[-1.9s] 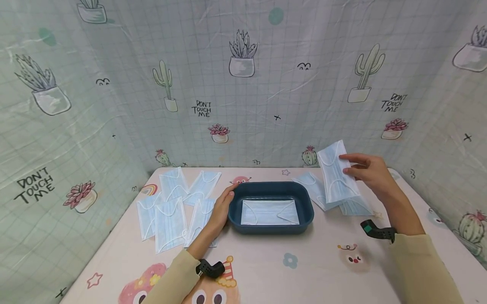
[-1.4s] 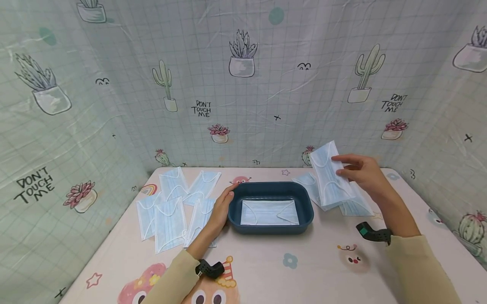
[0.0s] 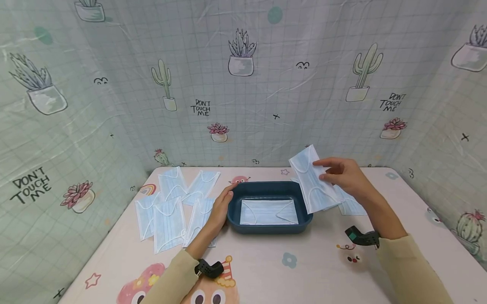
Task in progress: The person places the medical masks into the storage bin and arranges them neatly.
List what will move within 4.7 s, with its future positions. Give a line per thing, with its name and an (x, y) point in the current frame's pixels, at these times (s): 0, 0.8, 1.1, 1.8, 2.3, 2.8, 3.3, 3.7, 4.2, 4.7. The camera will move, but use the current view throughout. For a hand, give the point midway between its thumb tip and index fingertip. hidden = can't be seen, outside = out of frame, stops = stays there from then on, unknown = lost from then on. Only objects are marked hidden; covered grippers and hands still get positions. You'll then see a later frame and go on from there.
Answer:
light blue medical mask: (314, 179) (309, 184) (306, 185) (295, 189) (279, 200) (271, 208) (271, 211) stops
right hand: (316, 170) (308, 174) (304, 176) (289, 179) (272, 190) (264, 201) stops

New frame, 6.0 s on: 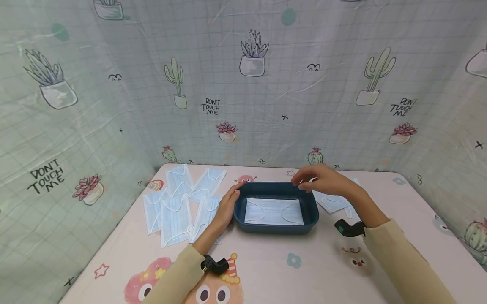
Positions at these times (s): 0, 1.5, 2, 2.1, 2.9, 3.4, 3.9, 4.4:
right hand: (294, 185) (342, 177) (357, 178) (359, 179) (371, 197) (368, 199) stops

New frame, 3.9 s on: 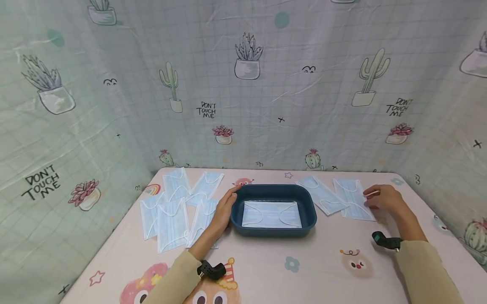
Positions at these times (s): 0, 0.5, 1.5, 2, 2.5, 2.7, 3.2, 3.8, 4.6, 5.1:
light blue medical mask: (354, 199) (355, 200) (354, 198) (351, 198) (347, 197) (346, 196) (345, 195) (351, 189) (348, 182) (347, 182)
right hand: (366, 200) (367, 200) (365, 196) (361, 196) (358, 195) (356, 195) (356, 194) (359, 183) (356, 173) (355, 173)

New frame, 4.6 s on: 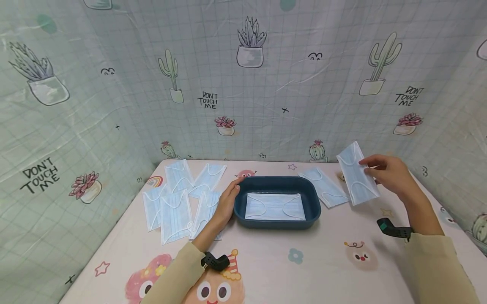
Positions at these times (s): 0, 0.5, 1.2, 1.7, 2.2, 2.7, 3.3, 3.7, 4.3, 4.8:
light blue medical mask: (358, 174) (357, 174) (355, 174) (351, 173) (345, 179) (345, 179) (345, 179) (344, 178) (339, 175) (332, 172)
right hand: (362, 166) (362, 166) (359, 166) (356, 165) (348, 169) (347, 169) (347, 169) (346, 168) (342, 163) (336, 163)

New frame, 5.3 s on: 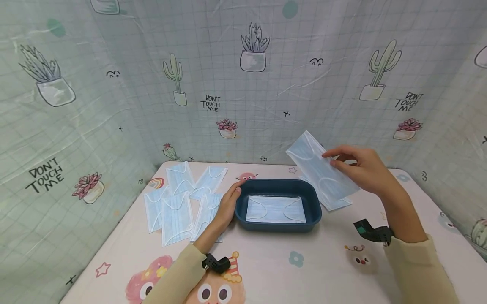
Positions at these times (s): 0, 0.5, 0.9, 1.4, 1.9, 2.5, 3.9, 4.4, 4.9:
light blue medical mask: (322, 168) (298, 164) (292, 168) (290, 172) (289, 176) (289, 177) (285, 187) (283, 190) (284, 191)
right hand: (327, 160) (305, 156) (297, 160) (293, 163) (293, 167) (292, 168) (286, 175) (283, 178) (283, 178)

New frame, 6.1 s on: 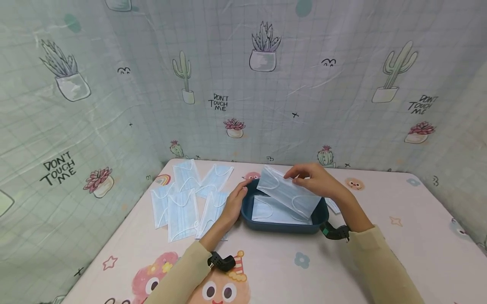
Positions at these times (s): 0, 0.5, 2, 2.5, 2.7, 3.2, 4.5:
light blue medical mask: (289, 193) (286, 196) (280, 204) (283, 205) (282, 205) (280, 205) (279, 209)
right hand: (288, 180) (286, 182) (275, 194) (279, 194) (278, 194) (276, 193) (271, 192)

